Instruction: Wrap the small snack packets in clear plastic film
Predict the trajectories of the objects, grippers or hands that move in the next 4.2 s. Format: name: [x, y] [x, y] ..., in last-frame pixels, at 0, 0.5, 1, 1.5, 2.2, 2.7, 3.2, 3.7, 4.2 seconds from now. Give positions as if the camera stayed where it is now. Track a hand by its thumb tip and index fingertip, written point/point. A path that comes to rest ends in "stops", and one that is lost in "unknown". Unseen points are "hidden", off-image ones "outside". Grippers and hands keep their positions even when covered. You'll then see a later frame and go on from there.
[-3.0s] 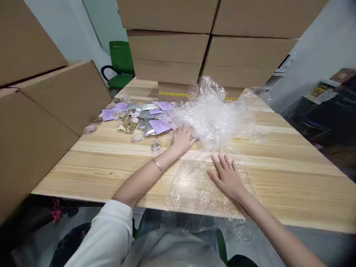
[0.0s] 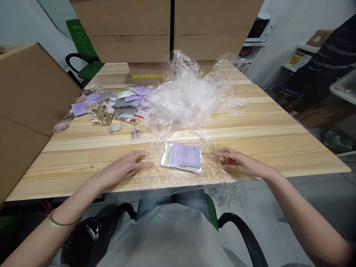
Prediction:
purple and silver-green snack packets: [182, 157] [182, 157] [182, 157] [181, 146] [182, 148] [179, 158] [176, 157] [178, 149] [177, 152]
clear plastic film sheet: [184, 165] [182, 166] [182, 165] [183, 145] [185, 146] [181, 151] [178, 154] stops
left hand: [140, 166]/[153, 165] [143, 155]/[146, 152] [145, 168]/[148, 165] [142, 146]/[138, 157] [183, 165]/[188, 136] [164, 165]/[178, 147] [144, 156]/[152, 153] [142, 148]/[137, 158] [145, 150]/[136, 155]
right hand: [222, 165]/[210, 153] [218, 149]/[222, 155] [217, 164]/[214, 163] [220, 140]/[224, 151] [183, 160]/[181, 131] [196, 167]/[182, 147] [215, 161]/[199, 153] [215, 146]/[211, 150] [214, 145]/[218, 151]

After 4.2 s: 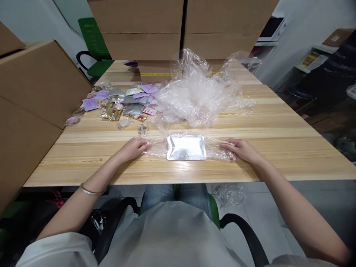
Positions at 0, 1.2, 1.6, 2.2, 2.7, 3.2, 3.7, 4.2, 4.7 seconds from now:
clear plastic film sheet: [186, 148] [187, 146] [187, 141] [189, 150] [189, 150] [178, 150] [179, 149] [189, 151] [190, 149]
left hand: [152, 146]/[143, 150] [158, 145]/[160, 148] [160, 141]/[151, 147] [190, 160]/[191, 144] [194, 161]/[197, 149] [181, 164]/[188, 156] [158, 146]/[161, 130] [196, 156]/[197, 145] [191, 167]/[199, 153]
right hand: [221, 144]/[224, 151] [217, 143]/[220, 153] [212, 137]/[222, 144] [217, 155]/[226, 159] [209, 147]/[206, 141] [189, 162]/[184, 147] [190, 157]/[183, 146] [199, 152]/[203, 138] [193, 167]/[193, 146]

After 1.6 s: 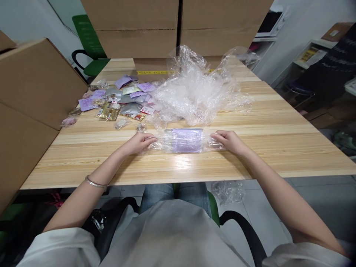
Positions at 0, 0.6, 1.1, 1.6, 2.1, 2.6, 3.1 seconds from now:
purple and silver-green snack packets: [185, 140] [188, 147] [189, 149] [183, 149] [181, 149] [188, 150] [188, 148]
clear plastic film sheet: [185, 140] [187, 149] [188, 149] [176, 149] [177, 148] [188, 150] [188, 148]
left hand: [158, 141]/[149, 147] [188, 159]/[189, 143] [192, 160]/[195, 148] [179, 163]/[186, 155] [156, 145]/[158, 130] [194, 155]/[195, 144] [189, 166]/[197, 152]
right hand: [210, 136]/[220, 142] [215, 154]/[224, 158] [207, 146]/[205, 140] [187, 161]/[182, 146] [188, 156]/[182, 146] [198, 151]/[201, 137] [192, 167]/[191, 145]

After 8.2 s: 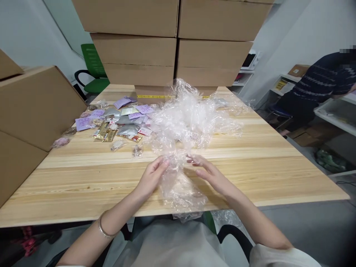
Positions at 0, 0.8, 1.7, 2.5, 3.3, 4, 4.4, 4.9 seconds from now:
clear plastic film sheet: [181, 182] [180, 173] [197, 178] [198, 190] [186, 190] [186, 193] [191, 193] [191, 193]
small pale clear-wrapped snack: [117, 145] [117, 145] [117, 145] [117, 145] [115, 145] [138, 152] [185, 172] [184, 177]
small brown clear-wrapped snack: [137, 151] [137, 151] [137, 151] [137, 151] [137, 151] [143, 151] [191, 171] [195, 179]
left hand: [170, 161]/[173, 158] [164, 175]/[163, 176] [165, 186]/[170, 190] [180, 206]/[179, 166] [122, 147]/[117, 138] [148, 158]/[141, 141] [198, 188]/[190, 165] [143, 194]/[161, 188]
right hand: [192, 168]/[185, 161] [210, 152]/[202, 146] [215, 151]/[213, 150] [242, 191]/[255, 201] [184, 178]/[179, 160] [184, 178]/[179, 160] [190, 171]/[185, 160] [225, 173]/[218, 166]

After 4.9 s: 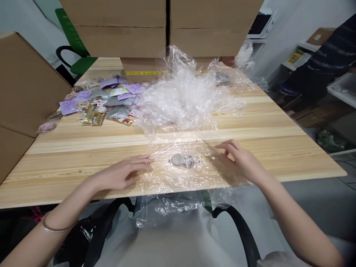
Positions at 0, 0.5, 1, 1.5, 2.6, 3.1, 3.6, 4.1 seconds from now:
clear plastic film sheet: [184, 171] [182, 172] [188, 164] [183, 154] [180, 154] [179, 148] stops
small pale clear-wrapped snack: [177, 159] [177, 159] [177, 159] [176, 159] [174, 160] [170, 149] [169, 153] [170, 150]
small brown clear-wrapped snack: [189, 161] [189, 161] [189, 161] [188, 160] [186, 162] [184, 148] stops
left hand: [135, 176]/[153, 170] [143, 177]/[156, 174] [146, 156]/[148, 162] [144, 152]/[139, 164] [140, 159]/[149, 155] [139, 145]/[137, 156] [144, 168]/[151, 152] [143, 148]/[138, 157]
right hand: [221, 154]/[213, 148] [239, 180]/[224, 171] [238, 159]/[237, 164] [225, 152]/[239, 163] [223, 162]/[212, 153] [217, 143]/[219, 153] [212, 168]/[205, 151] [215, 146]/[216, 152]

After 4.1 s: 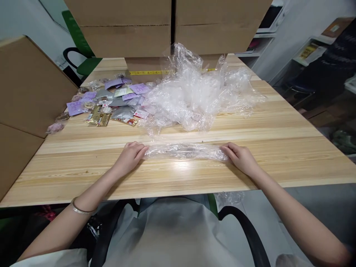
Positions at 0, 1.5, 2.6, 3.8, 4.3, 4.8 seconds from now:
clear plastic film sheet: [185, 152] [169, 150] [186, 148] [187, 154] [242, 124] hidden
left hand: [148, 149]/[143, 158] [161, 161]/[171, 150] [183, 148]/[187, 133] [178, 156]/[188, 148] [178, 144]/[184, 146] [177, 143]/[183, 143]
right hand: [222, 148]/[222, 154] [185, 157]/[175, 145] [178, 156]/[172, 147] [193, 163]/[185, 148] [258, 115]/[253, 120] [233, 67]/[238, 66]

